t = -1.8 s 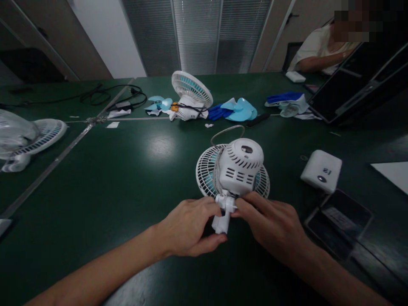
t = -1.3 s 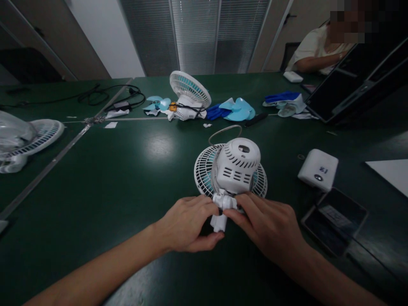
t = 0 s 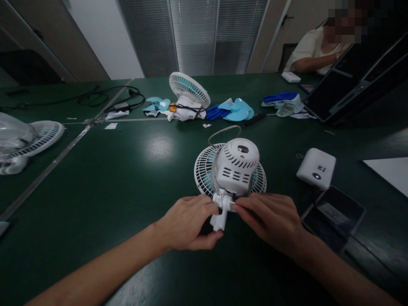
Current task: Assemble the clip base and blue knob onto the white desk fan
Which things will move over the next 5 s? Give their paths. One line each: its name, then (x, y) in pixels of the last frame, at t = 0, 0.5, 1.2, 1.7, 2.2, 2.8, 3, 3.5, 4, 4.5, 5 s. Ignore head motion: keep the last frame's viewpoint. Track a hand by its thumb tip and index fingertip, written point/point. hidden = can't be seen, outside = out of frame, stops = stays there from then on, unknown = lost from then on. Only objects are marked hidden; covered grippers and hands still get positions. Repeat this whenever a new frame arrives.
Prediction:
right hand: (238, 208)/(237, 207) (247, 213)/(235, 207) (242, 210)/(233, 204) (237, 209)/(237, 208) (244, 212)/(236, 205) (238, 211)/(236, 203) (239, 209)/(238, 206) (249, 211)/(234, 204) (243, 209)/(234, 203) (246, 208)/(233, 201) (237, 210)/(238, 208)

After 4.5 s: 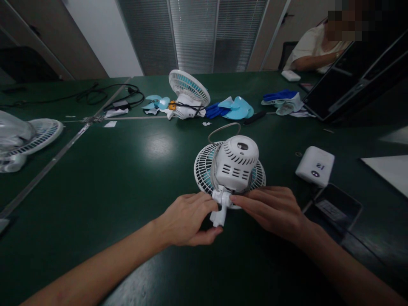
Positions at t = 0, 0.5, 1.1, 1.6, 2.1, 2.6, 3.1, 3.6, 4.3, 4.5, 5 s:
right hand: (245, 205)/(232, 198) (236, 206)/(237, 205) (243, 206)/(235, 198) (236, 205)/(236, 205) (243, 206)/(235, 196) (237, 207)/(236, 204) (244, 207)/(234, 199) (238, 208)/(238, 209) (237, 205)/(236, 205) (240, 209)/(235, 199) (236, 208)/(237, 207)

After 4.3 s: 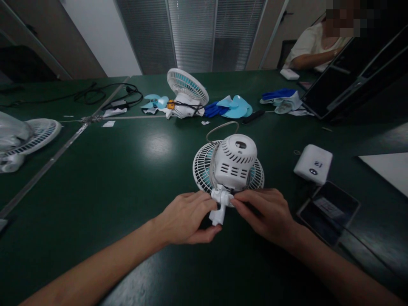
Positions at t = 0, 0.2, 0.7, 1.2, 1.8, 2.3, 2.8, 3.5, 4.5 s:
right hand: (236, 204)/(235, 204) (239, 208)/(234, 198) (235, 206)/(235, 205) (235, 206)/(236, 200) (242, 203)/(236, 200) (242, 205)/(235, 201) (243, 207)/(235, 203) (244, 206)/(233, 200) (242, 203)/(234, 199)

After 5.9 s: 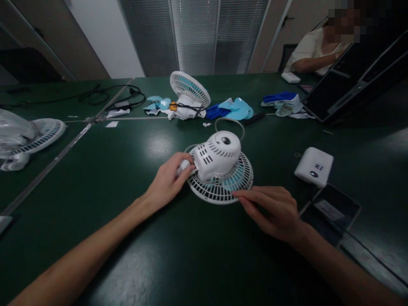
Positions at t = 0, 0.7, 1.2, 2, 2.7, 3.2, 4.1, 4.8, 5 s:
white desk fan: (221, 165) (111, 127) (114, 126) (176, 136) (246, 173) stops
white plastic clip base bracket: (185, 167) (82, 142) (97, 145) (159, 154) (204, 202) (196, 202) (210, 191) (214, 196) (215, 196)
small white screw knob: hidden hidden hidden hidden hidden (210, 208) (233, 202) (228, 197) (229, 197)
left hand: (191, 168)/(192, 164) (97, 141)/(82, 135) (108, 145)/(96, 135) (163, 152)/(164, 155) (210, 204)/(213, 185) (201, 209)/(205, 193) (213, 195)/(215, 183) (217, 201)/(220, 189) (219, 204)/(223, 191)
right hand: (244, 202)/(235, 196) (240, 200)/(231, 194) (238, 202)/(229, 197) (232, 204)/(222, 196) (218, 215)/(212, 199) (215, 216)/(212, 201) (236, 205)/(236, 197) (232, 203)/(231, 193) (230, 203)/(230, 197)

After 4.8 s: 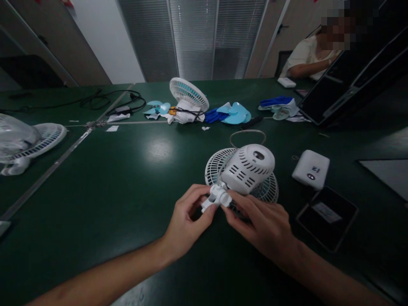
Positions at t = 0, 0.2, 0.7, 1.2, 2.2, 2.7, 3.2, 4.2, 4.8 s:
left hand: (215, 203)/(218, 192) (217, 206)/(221, 194) (219, 211)/(222, 196) (220, 213)/(223, 199) stops
right hand: (230, 206)/(229, 196) (227, 206)/(228, 199) (232, 205)/(235, 210) (235, 208)/(234, 209) (236, 206)/(237, 209) (237, 208)/(234, 208) (243, 209)/(233, 206) (243, 209)/(232, 206) (239, 209)/(235, 208)

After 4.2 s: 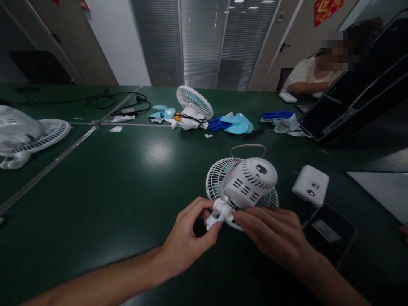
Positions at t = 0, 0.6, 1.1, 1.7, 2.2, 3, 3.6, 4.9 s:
left hand: (219, 223)/(223, 209) (220, 225)/(222, 211) (219, 223)/(223, 208) (220, 227)/(223, 210) (220, 225)/(224, 210) (220, 225)/(223, 210) (219, 224)/(222, 209) (219, 222)/(221, 194)
right hand: (244, 222)/(234, 219) (241, 222)/(237, 221) (241, 221)/(239, 220) (237, 215)/(237, 213) (235, 222)/(238, 226) (244, 218)/(236, 216) (243, 225)/(234, 222) (242, 221)/(232, 213)

